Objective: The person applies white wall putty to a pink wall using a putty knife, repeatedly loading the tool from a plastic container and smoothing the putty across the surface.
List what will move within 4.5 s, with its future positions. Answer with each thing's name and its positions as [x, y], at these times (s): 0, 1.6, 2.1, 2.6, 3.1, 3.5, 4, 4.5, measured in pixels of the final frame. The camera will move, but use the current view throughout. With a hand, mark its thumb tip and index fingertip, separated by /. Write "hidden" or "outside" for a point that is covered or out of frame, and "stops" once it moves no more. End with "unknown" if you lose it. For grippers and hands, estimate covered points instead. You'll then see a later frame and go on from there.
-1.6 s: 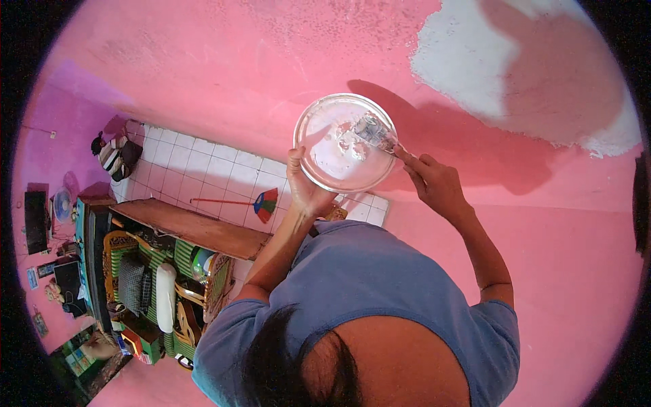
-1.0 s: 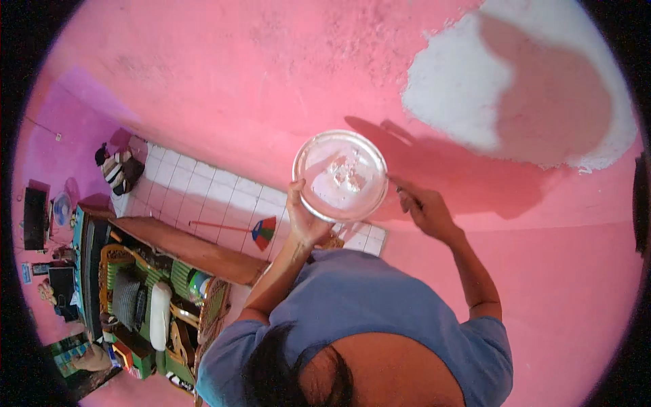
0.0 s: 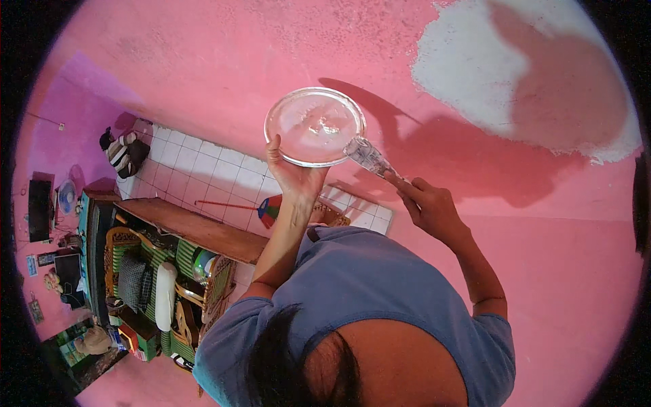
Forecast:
round white plastic lid: [314, 126] [327, 121] [333, 126] [335, 128] [337, 128] [339, 130] [341, 134] [332, 132]
metal putty knife: [387, 171] [406, 170] [397, 158] [404, 142] [407, 144] [388, 153] [379, 126] [378, 136]
left hand: [275, 136]/[301, 111] [294, 129]/[318, 111] [302, 130]/[326, 114] [293, 134]/[323, 116] [292, 131]/[324, 116] [295, 129]/[327, 115] [290, 128]/[325, 115] [280, 129]/[312, 113]
right hand: [402, 196]/[391, 170] [423, 170]/[407, 168] [415, 161]/[399, 160] [424, 154]/[415, 148] [430, 152]/[418, 139] [411, 164]/[401, 154] [406, 153]/[392, 128] [403, 155]/[393, 142]

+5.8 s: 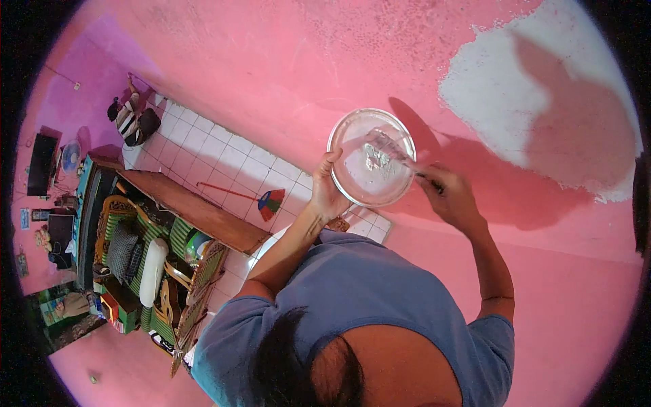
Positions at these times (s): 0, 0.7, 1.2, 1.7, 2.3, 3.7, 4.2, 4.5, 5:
round white plastic lid: [371, 157] [366, 151] [351, 147] [350, 143] [349, 142] [345, 138] stops
metal putty knife: [405, 159] [408, 163] [400, 167] [401, 171] [396, 171] [404, 172] [441, 89] [454, 74] [456, 70]
left hand: [334, 147]/[361, 140] [325, 142]/[356, 135] [316, 139]/[345, 134] [310, 139]/[339, 128] [309, 135]/[335, 125] [303, 126]/[335, 115] [305, 127]/[333, 115] [303, 132]/[327, 121] [303, 133]/[326, 121]
right hand: [419, 184]/[411, 166] [426, 180]/[417, 162] [421, 178]/[411, 167] [413, 180]/[408, 165] [408, 185]/[402, 165] [415, 184]/[411, 164] [423, 122]/[432, 99] [437, 101]/[448, 81] [440, 92]/[448, 74]

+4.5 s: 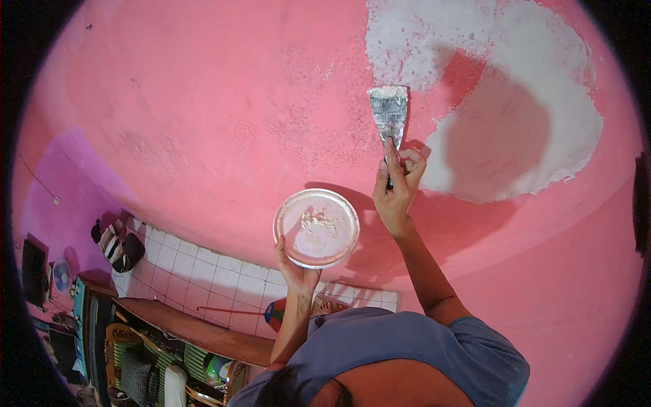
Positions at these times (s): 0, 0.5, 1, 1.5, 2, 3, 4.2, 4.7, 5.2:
metal putty knife: [391, 132] [392, 126] [398, 136] [382, 175] [382, 166] [410, 94] [402, 68] [406, 101] [409, 145]
right hand: [386, 163]/[387, 141] [387, 154]/[387, 134] [392, 169]/[393, 147] [377, 197]/[378, 177] [379, 185]/[378, 167] [403, 131]/[405, 107] [397, 114]/[394, 85] [403, 138]/[402, 114] [404, 170]/[403, 150]

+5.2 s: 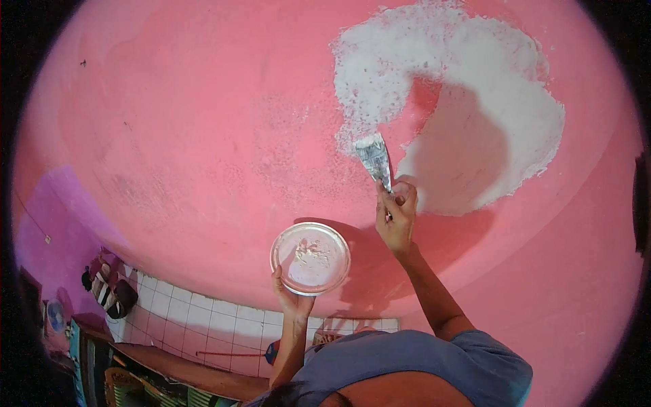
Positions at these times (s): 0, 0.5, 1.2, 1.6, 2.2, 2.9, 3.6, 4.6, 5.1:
metal putty knife: [381, 173] [386, 158] [386, 118] [387, 145] [389, 153] [388, 173] [385, 180] [413, 119] [419, 113]
right hand: [381, 196]/[377, 178] [388, 180]/[384, 161] [390, 155]/[386, 132] [392, 166]/[385, 150] [392, 174]/[387, 159] [391, 192]/[384, 180] [387, 206]/[390, 190] [402, 146]/[412, 128] [411, 152]/[417, 128]

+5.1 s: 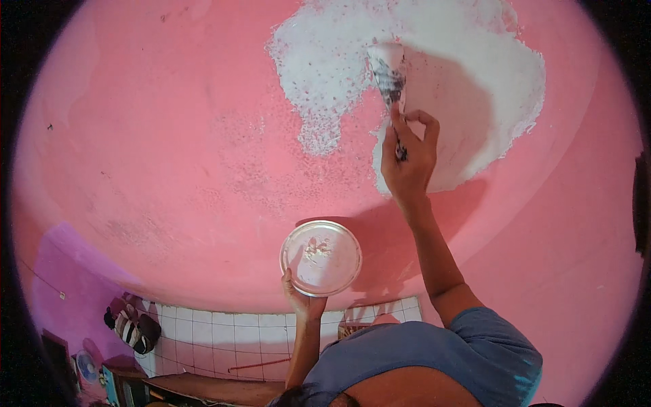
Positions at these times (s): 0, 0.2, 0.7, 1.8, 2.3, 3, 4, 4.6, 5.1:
metal putty knife: [393, 96] [387, 113] [383, 84] [388, 80] [381, 76] [376, 138] [357, 100] [344, 97] [368, 122]
right hand: [392, 135]/[393, 110] [386, 145]/[385, 122] [381, 126]/[384, 97] [382, 119]/[389, 95] [378, 116]/[384, 90] [377, 161]/[378, 140] [359, 136]/[361, 114] [370, 135]/[358, 105] [383, 155]/[376, 132]

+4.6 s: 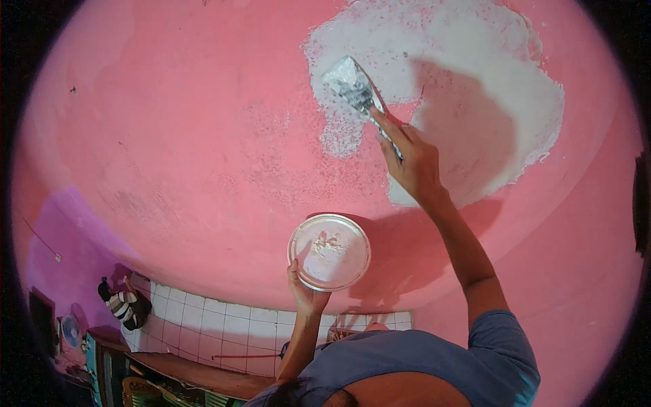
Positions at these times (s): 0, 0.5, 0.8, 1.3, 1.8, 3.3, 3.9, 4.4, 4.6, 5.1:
round white plastic lid: [330, 252] [326, 252] [328, 253] [326, 250] [325, 251] [324, 250] [328, 252] [328, 253] [333, 253] [344, 252]
metal putty knife: [367, 104] [386, 130] [361, 81] [354, 83] [395, 159] [394, 90] [425, 80] [422, 101] [415, 91] [431, 93]
right hand: [387, 142]/[379, 113] [397, 162]/[393, 139] [377, 122]/[371, 97] [377, 124]/[368, 100] [404, 184]/[399, 167] [405, 129]/[400, 109] [427, 114]/[428, 96] [417, 135]/[421, 117] [417, 124]/[419, 105] [434, 128]/[437, 111]

